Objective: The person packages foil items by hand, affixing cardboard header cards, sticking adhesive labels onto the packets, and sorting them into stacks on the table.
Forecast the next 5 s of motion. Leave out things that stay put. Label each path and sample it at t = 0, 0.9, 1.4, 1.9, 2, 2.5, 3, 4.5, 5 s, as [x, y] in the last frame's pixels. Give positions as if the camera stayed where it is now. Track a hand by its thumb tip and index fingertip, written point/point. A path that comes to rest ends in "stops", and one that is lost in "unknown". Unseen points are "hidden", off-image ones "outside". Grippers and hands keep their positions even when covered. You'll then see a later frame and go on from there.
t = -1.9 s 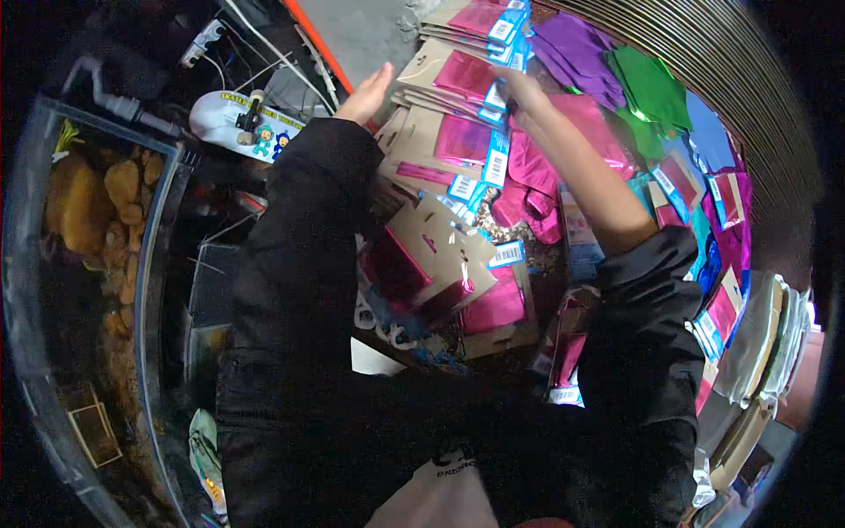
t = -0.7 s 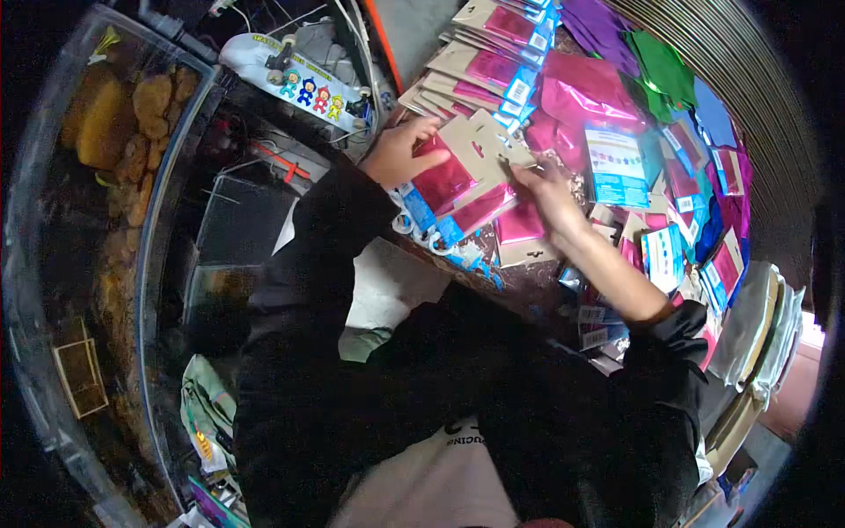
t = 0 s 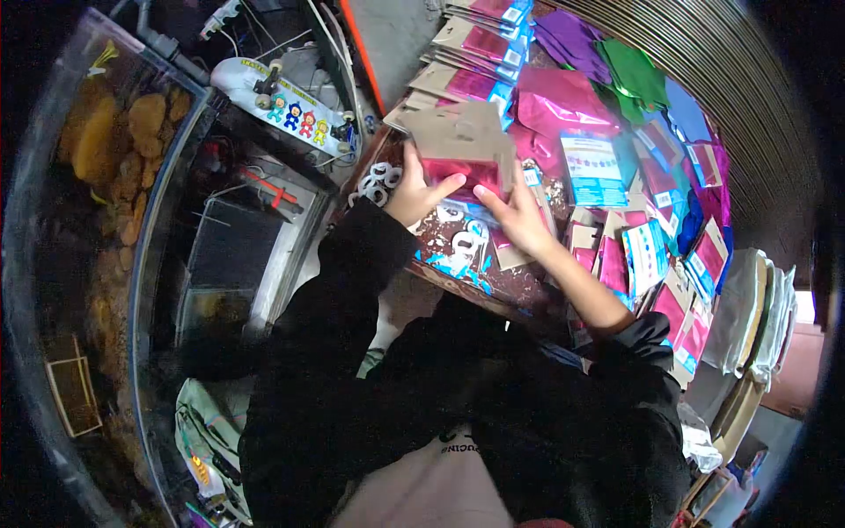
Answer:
bundle of pink foil packets: [459, 150] [469, 96] [467, 89] [455, 82] [459, 81] [467, 86] stops
pink foil packet with blue barcode strip: hidden hidden hidden hidden hidden hidden hidden [631, 315] [600, 271]
left hand: [455, 170]/[435, 139] [448, 108]/[433, 59] [459, 131]/[467, 83] [474, 175]/[506, 140] [476, 176]/[505, 138] [450, 205]/[468, 187] [459, 352]/[464, 342] [596, 330]/[598, 298] [568, 306]/[576, 273]
right hand: [479, 192]/[493, 155] [504, 74]/[497, 78] [498, 69]/[493, 77] [512, 61]/[509, 72] [517, 61]/[514, 73] [660, 124]/[652, 117] [524, 342]/[523, 336] [687, 296]/[678, 290] [675, 293]/[662, 286]

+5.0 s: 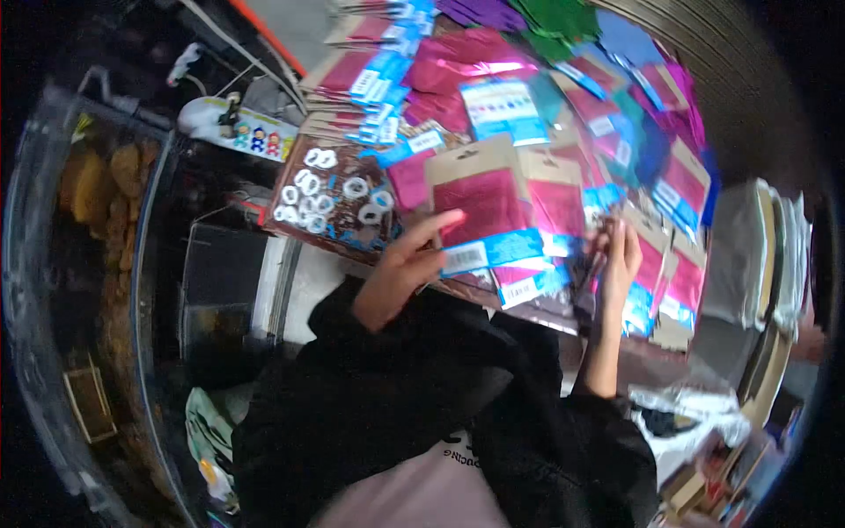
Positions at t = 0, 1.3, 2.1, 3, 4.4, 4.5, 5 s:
pink foil packet with blue barcode strip: [481, 206] [340, 71] [340, 71] hidden hidden hidden hidden
pink foil packet with white and blue printed side: [503, 111] [501, 107] [508, 162] [335, 72] [324, 76] stops
pink foil sheet on cardboard card: hidden [571, 204] [553, 225] [553, 225] [553, 225] [553, 225] [527, 223]
left hand: [441, 251]/[449, 214] [507, 137]/[525, 110] [476, 204]/[448, 159] [302, 77]/[313, 79] [438, 217]/[437, 186] [427, 210]/[430, 183] [425, 222]/[440, 200]
right hand: [620, 222]/[602, 217] [584, 233]/[602, 209] [581, 232]/[589, 219] [589, 230]/[590, 224] [676, 265]/[684, 255] [673, 260]/[681, 252] [564, 240]/[577, 221]

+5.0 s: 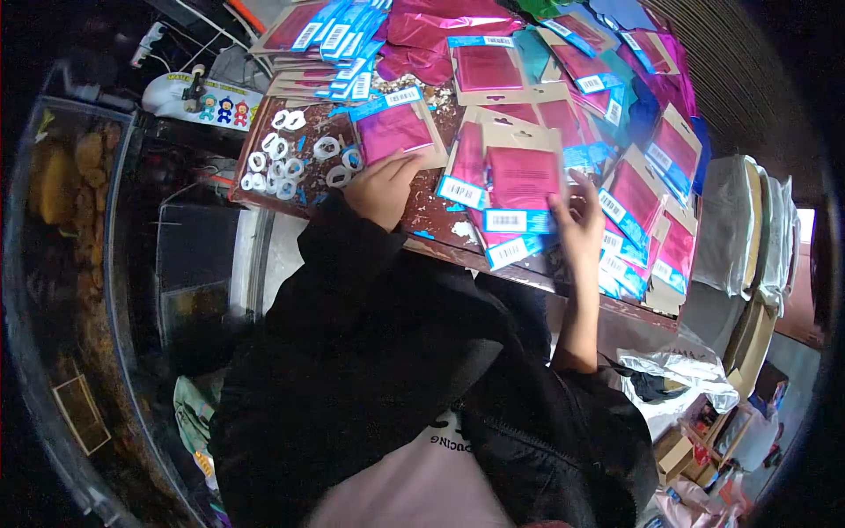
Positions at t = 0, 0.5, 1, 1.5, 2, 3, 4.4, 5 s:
pink foil packet with cardboard header: [395, 132] [386, 148] [475, 234] [541, 211] [548, 215] [552, 220] [549, 228] [554, 239]
pink foil sheet on cardboard card: [523, 177] [497, 165] stops
left hand: [404, 180]/[420, 155] [363, 153]/[363, 149] [425, 146]/[420, 149] [472, 239]/[473, 218] [468, 238]/[471, 225] [474, 253]/[482, 233] [473, 254]/[483, 227] [482, 264]/[487, 254]
right hand: [556, 198]/[569, 179] [671, 231]/[679, 226] [530, 235]/[526, 201] [559, 226]/[562, 202] [571, 222]/[571, 202] [570, 228]/[572, 208] [593, 231]/[571, 215] [600, 251]/[588, 235]

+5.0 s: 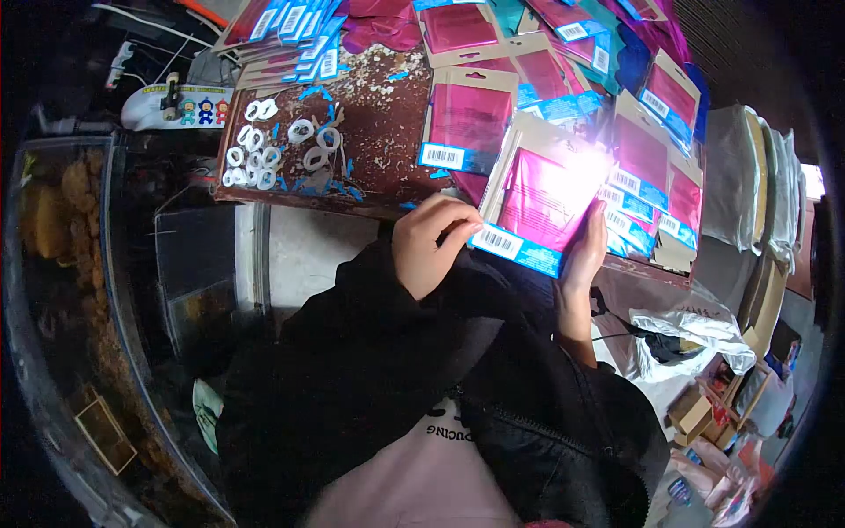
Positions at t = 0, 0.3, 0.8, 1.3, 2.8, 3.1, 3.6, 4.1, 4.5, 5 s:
pink foil packet with cardboard header: [541, 195] [544, 190] [536, 183] [513, 229] outside outside [250, 20] stops
pink foil sheet on cardboard card: [467, 120] [467, 120] [467, 120] [467, 120] [473, 102] [505, 106] [542, 150] [531, 189] [522, 191] [541, 200]
left hand: [469, 230]/[473, 219] [469, 235]/[468, 220] [462, 228]/[460, 215] [448, 265]/[450, 257] outside outside [456, 209]/[456, 182] [447, 216]/[447, 195] [442, 208]/[444, 196] [479, 265]/[484, 258]
right hand: [599, 207]/[585, 190] [598, 208]/[579, 189] [616, 209]/[578, 178] [549, 230]/[545, 241] [507, 156]/[525, 118] [524, 155]/[539, 124] [560, 200]/[572, 172] [560, 209]/[567, 184] [555, 208]/[559, 187] [564, 197]/[560, 184]

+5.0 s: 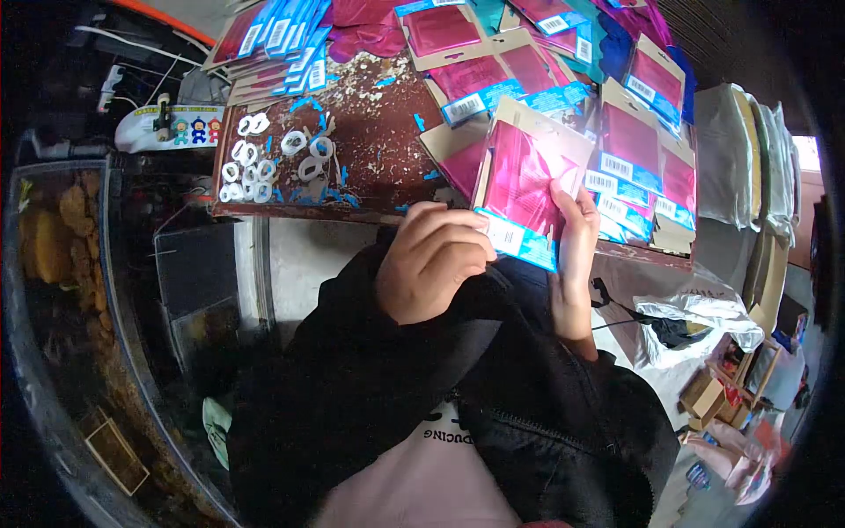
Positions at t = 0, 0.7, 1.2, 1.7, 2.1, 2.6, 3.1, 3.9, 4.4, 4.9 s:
pink foil sheet on cardboard card: [531, 183] [508, 192] [534, 148] [517, 141] [528, 118] [533, 73] [539, 81] [546, 88] stops
left hand: [478, 259]/[482, 251] [481, 258]/[484, 256] [492, 224]/[498, 198] [495, 232]/[506, 228] [489, 203]/[488, 193] [500, 162]/[493, 149] [498, 165]/[499, 149] [502, 164]/[503, 151] [515, 174]/[513, 162] [507, 177]/[503, 167]

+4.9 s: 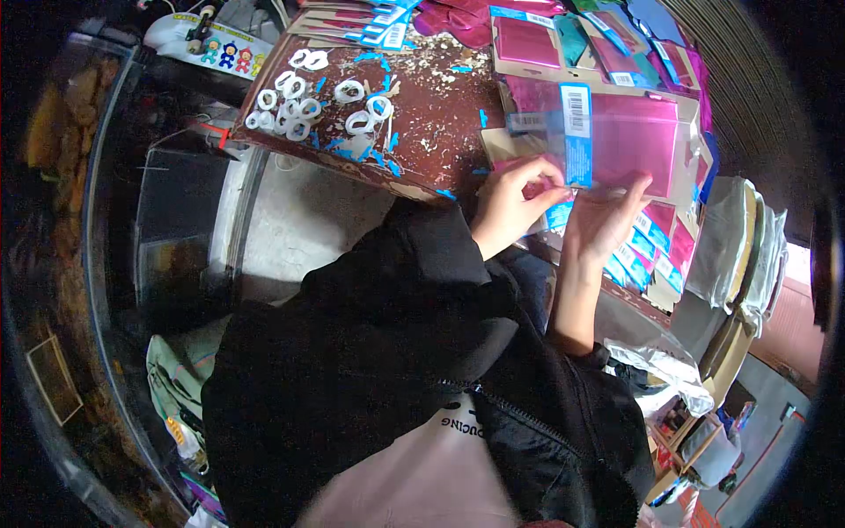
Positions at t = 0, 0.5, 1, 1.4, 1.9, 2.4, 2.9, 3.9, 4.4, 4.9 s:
pink foil sheet on cardboard card: [629, 140] [640, 151] [618, 159] [594, 161] [578, 157] [530, 158] [452, 173] [511, 191] [499, 203] [498, 203]
clear plastic sleeve: hidden hidden hidden [611, 158] [603, 154] [622, 154] [585, 131] stops
left hand: [560, 197]/[561, 188] [539, 189]/[541, 180] [521, 172]/[528, 157] [544, 181]/[549, 163] [544, 180]/[545, 169] [505, 182]/[504, 163] [424, 197]/[422, 176] [496, 213]/[480, 150] [520, 270]/[523, 190] [520, 269]/[523, 193]
right hand: [648, 178]/[636, 168] [655, 186]/[645, 173] [637, 193]/[632, 176] [622, 193]/[620, 177] [626, 186]/[629, 172] [642, 167]/[641, 159] [623, 159]/[622, 153] [545, 211]/[555, 182] [552, 231]/[553, 218] [544, 223]/[548, 211]

